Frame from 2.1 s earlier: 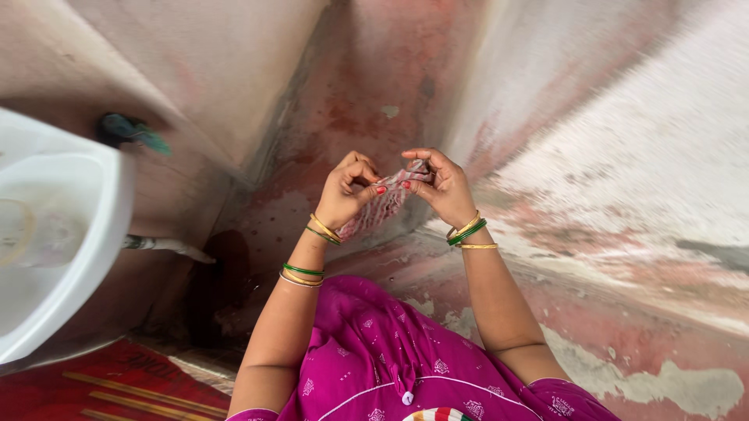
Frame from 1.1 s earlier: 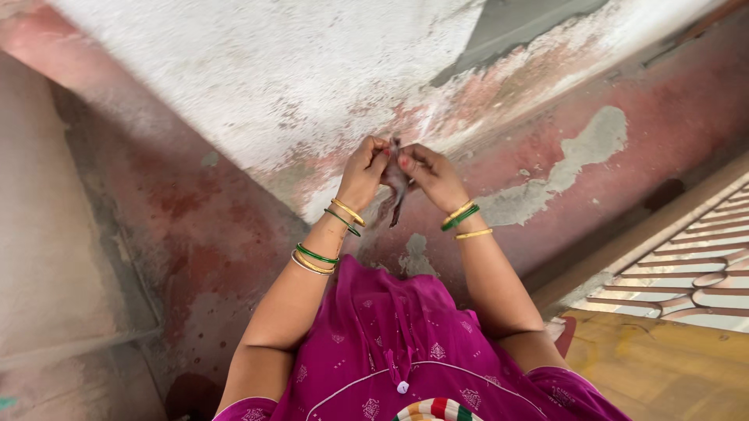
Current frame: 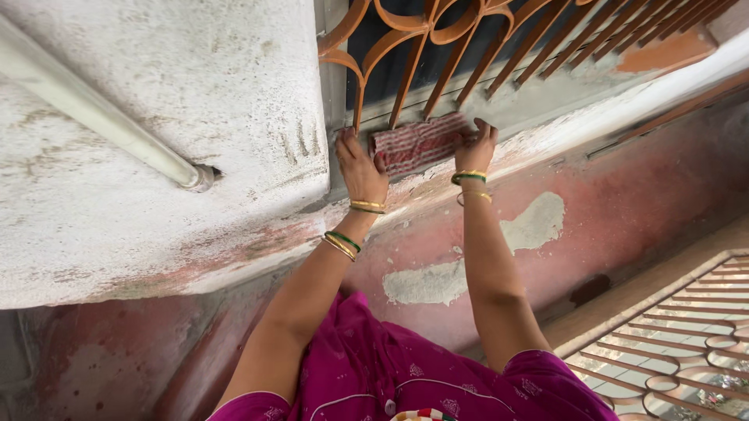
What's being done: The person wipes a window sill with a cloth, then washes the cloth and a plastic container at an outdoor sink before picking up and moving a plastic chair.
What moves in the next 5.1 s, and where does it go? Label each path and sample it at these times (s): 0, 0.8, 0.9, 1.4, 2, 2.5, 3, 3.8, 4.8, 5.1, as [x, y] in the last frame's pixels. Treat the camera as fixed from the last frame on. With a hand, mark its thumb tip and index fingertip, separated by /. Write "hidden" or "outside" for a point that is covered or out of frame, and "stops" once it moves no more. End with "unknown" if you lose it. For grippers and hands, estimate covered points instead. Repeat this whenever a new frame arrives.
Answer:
red and white striped cloth: [419, 145] [383, 180] stops
left hand: [376, 157]/[359, 134] [183, 330]/[184, 319] [101, 378]/[99, 370] outside outside outside outside outside outside outside
right hand: [459, 135]/[471, 123] [311, 238]/[311, 241] [241, 284]/[241, 289] outside outside outside outside outside outside outside

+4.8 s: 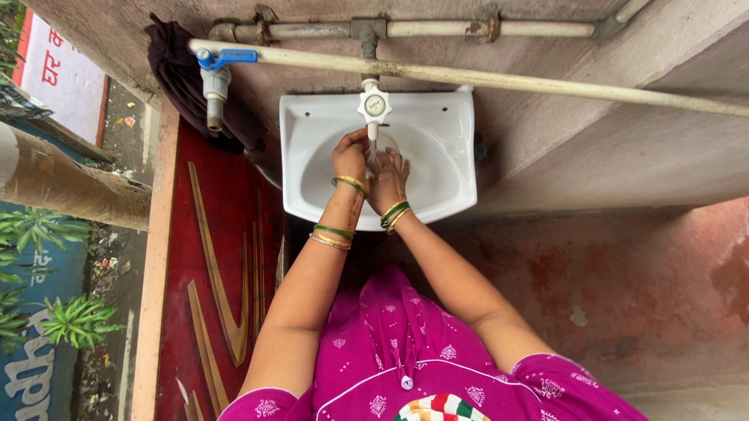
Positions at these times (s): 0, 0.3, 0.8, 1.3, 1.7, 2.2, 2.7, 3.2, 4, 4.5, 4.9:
white tap knob: [374, 105] [374, 105] [372, 106] [373, 112] [363, 90] hidden hidden hidden hidden hidden hidden
left hand: [364, 147]/[367, 132] [353, 148]/[357, 141] [398, 116]/[361, 88] [393, 106]/[381, 109] [403, 108]/[392, 97] outside outside outside outside unknown
right hand: [372, 165]/[370, 160] [359, 137]/[353, 140] [379, 163]/[382, 156] [380, 163]/[380, 163] [439, 197]/[437, 186] outside outside outside unknown

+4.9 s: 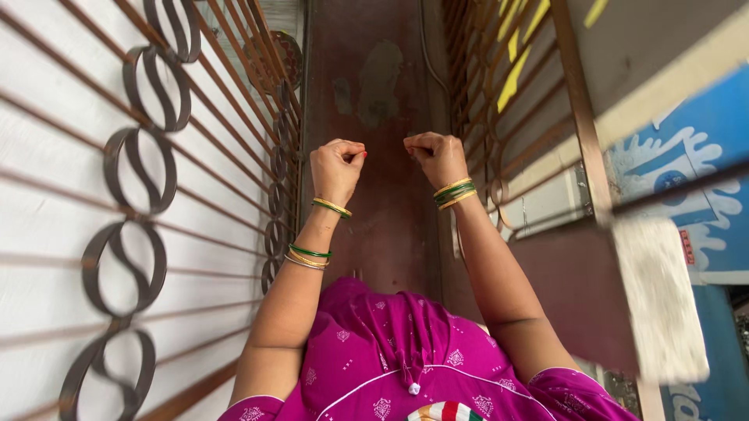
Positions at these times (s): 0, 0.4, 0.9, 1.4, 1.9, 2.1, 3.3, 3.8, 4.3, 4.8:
left hand: [364, 150]/[364, 147] [366, 3]/[360, 3] outside outside outside outside outside outside outside outside
right hand: [414, 148]/[408, 138] [396, 8]/[395, 2] outside outside outside outside outside outside outside outside

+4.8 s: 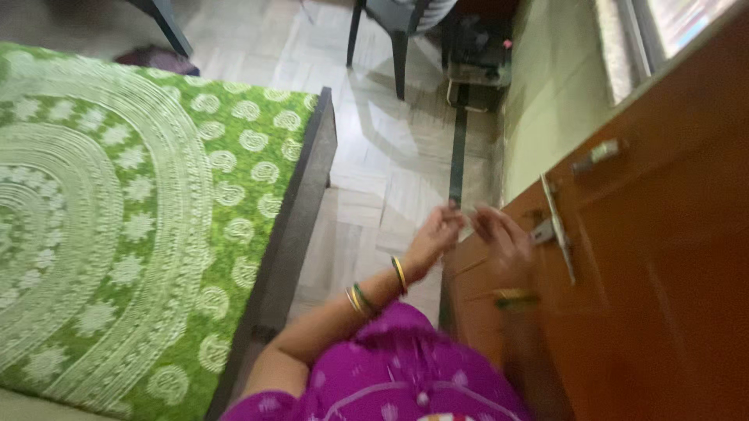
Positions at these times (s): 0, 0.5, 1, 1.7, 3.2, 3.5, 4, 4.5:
grey plastic chair: [398, 19] [398, 19] [398, 19] outside [425, 5] [423, 15] [424, 18] outside
left hand: [459, 222]/[454, 203] [378, 62]/[381, 64] outside outside outside outside outside outside
right hand: [494, 224]/[480, 213] [389, 68]/[380, 58] outside outside [374, 22]/[372, 27] [376, 27]/[371, 32] [373, 29]/[366, 35] outside

